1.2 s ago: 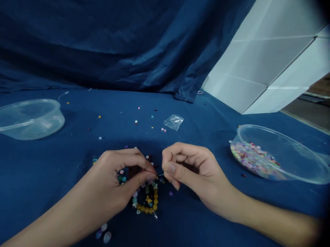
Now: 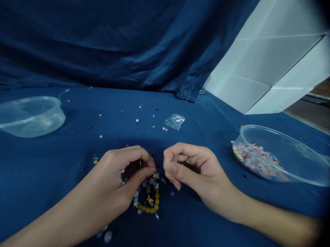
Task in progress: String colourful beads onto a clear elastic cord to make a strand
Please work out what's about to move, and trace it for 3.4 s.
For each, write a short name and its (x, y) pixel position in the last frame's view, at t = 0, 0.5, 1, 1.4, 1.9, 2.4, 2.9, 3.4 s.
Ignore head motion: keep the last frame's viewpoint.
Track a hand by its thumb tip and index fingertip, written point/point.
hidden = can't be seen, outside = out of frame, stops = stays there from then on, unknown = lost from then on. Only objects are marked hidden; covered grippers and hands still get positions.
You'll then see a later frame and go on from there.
left hand: (153, 166)/(156, 177) (152, 166)/(156, 177) (152, 167)/(157, 179) (151, 166)/(157, 178) (152, 168)/(159, 179) (151, 166)/(157, 177) (149, 158)/(151, 171) (143, 145)/(144, 161)

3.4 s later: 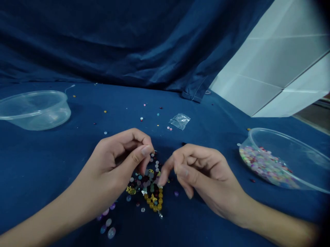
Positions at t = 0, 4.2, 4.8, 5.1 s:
yellow and pastel beaded bracelet on clear cord: (153, 193) (174, 244) (173, 239) (175, 240)
left hand: (151, 143)/(151, 160) (164, 188)/(150, 197) (157, 181)/(147, 196) unknown
right hand: (174, 164)/(174, 173) (188, 207)/(197, 226) (183, 187)/(190, 201) (181, 182)/(185, 196)

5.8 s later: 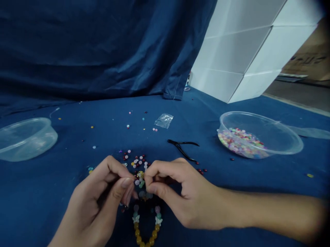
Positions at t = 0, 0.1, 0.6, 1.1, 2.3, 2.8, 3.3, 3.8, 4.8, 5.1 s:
left hand: (126, 173)/(128, 193) (127, 173)/(128, 193) (128, 161)/(130, 179) (132, 160)/(135, 176) (142, 168)/(145, 176) (143, 168)/(142, 175) (144, 167)/(142, 176) (149, 179)/(156, 182) (151, 188)/(161, 191) (154, 191)/(169, 207)
right hand: (149, 187)/(155, 199) (148, 190)/(154, 202) (143, 192)/(150, 203) (140, 193)/(143, 202) (140, 202)/(147, 214) (140, 201)/(147, 214) (143, 195)/(147, 205) (145, 184)/(159, 194) (152, 193)/(160, 215) (151, 187)/(159, 209)

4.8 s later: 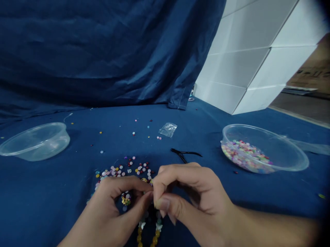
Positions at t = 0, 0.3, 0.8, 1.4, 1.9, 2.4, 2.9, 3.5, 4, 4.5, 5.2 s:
left hand: (154, 194)/(163, 199) (157, 198)/(170, 215) (155, 201)/(166, 220) (156, 185)/(157, 200) (153, 181)/(160, 186) (153, 184)/(160, 188) (154, 186)/(156, 197) (155, 187)/(157, 199) (155, 191)/(157, 205) (154, 191)/(156, 208) (156, 190)/(157, 208)
right hand: (155, 198)/(162, 218) (155, 192)/(162, 213) (150, 197)/(159, 217) (153, 167)/(146, 165) (149, 174)/(150, 171) (150, 175)/(151, 175) (156, 181)/(156, 184) (156, 182)/(156, 186) (157, 187)/(159, 193) stops

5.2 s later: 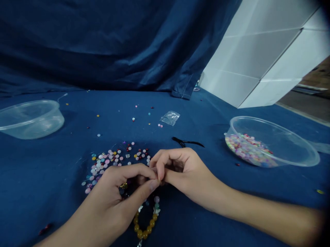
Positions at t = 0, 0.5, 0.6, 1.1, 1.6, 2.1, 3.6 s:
yellow and pastel beaded bracelet on clear cord: (147, 212) (147, 213) (147, 213) (147, 213) (147, 213) (147, 210) (149, 204)
left hand: (158, 176)/(158, 194) (159, 179)/(157, 197) (159, 179)/(158, 197) (160, 179)/(157, 198) (158, 179)/(157, 197) (157, 174)/(159, 186) (148, 164)/(150, 171)
right hand: (156, 174)/(161, 180) (156, 175)/(160, 182) (157, 175)/(160, 181) (158, 178)/(159, 181) (159, 177)/(160, 181) (160, 172)/(164, 178) (150, 168)/(154, 161)

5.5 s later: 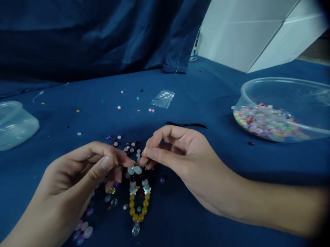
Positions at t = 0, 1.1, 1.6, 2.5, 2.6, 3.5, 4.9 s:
yellow and pastel beaded bracelet on clear cord: (139, 193) (133, 192) (129, 194) (120, 198) (122, 197) (122, 195) (130, 199)
left hand: (116, 151)/(118, 161) (129, 151)/(129, 169) unknown
right hand: (144, 148)/(153, 148) (143, 153)/(153, 159) unknown

